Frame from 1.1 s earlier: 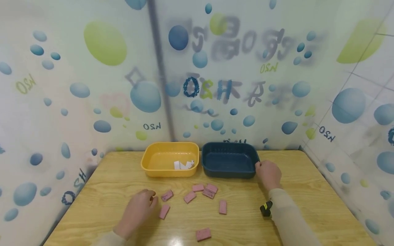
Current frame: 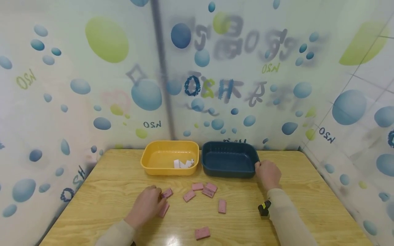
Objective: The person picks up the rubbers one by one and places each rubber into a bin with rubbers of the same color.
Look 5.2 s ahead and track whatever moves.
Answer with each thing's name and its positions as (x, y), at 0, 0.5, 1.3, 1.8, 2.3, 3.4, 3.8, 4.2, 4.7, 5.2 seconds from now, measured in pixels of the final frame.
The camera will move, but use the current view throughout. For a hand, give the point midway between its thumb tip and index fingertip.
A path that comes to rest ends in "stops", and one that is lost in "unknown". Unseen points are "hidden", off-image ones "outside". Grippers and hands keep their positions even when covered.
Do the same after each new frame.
pink rectangular eraser: (167, 193) (168, 193) (170, 192) (177, 188) (184, 180) (201, 170) (203, 167) (207, 166) (209, 165) (212, 167)
left hand: (159, 200) (160, 199) (162, 197) (171, 192) (179, 185) (195, 175) (197, 172) (200, 170) stops

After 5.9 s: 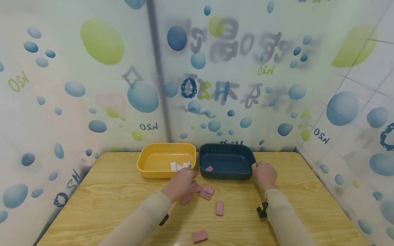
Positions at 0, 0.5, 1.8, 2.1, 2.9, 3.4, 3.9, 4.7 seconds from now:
pink rectangular eraser: (187, 199) (187, 199) (187, 198) (188, 198) (186, 195) (187, 190) (191, 186) (199, 175)
left hand: (191, 182) (186, 190) (183, 198) (182, 198) (183, 196) (178, 193) (183, 189) (192, 179)

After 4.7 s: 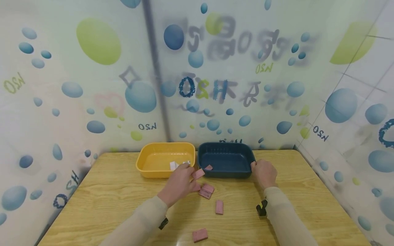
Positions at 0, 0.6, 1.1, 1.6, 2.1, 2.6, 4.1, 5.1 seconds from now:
pink rectangular eraser: (198, 174) (202, 169) (203, 167) (203, 165) (204, 165) (209, 167) stops
left hand: (192, 179) (195, 174) (197, 173) (199, 171) (200, 170) (199, 170) (189, 185) (187, 190)

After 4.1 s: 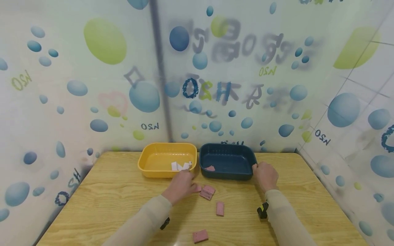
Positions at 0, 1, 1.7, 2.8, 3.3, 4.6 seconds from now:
pink rectangular eraser: (197, 189) (196, 189) (197, 188) (200, 183) (203, 178) (208, 171)
left hand: (191, 186) (188, 190) (189, 189) (193, 184) (195, 181) (201, 175)

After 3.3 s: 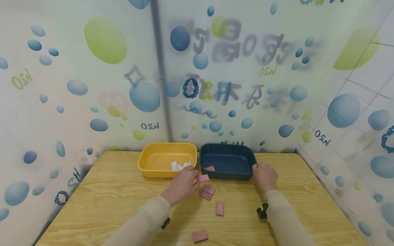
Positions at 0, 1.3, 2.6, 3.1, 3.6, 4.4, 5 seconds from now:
pink rectangular eraser: (203, 178) (208, 171) (211, 168) (214, 168) (215, 168) (216, 168) hidden
left hand: (195, 181) (201, 175) (204, 171) (208, 171) stops

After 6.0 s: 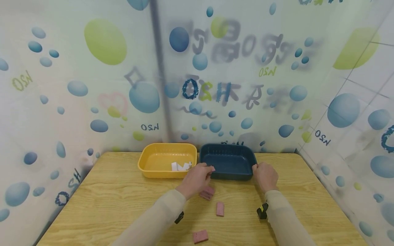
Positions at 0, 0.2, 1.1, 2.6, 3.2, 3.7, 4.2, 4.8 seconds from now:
pink rectangular eraser: hidden hidden hidden (160, 216) (160, 216) hidden hidden (179, 194)
left hand: (208, 175) (203, 177) (186, 181) (166, 201) (163, 207) (161, 207) (161, 204) (173, 196)

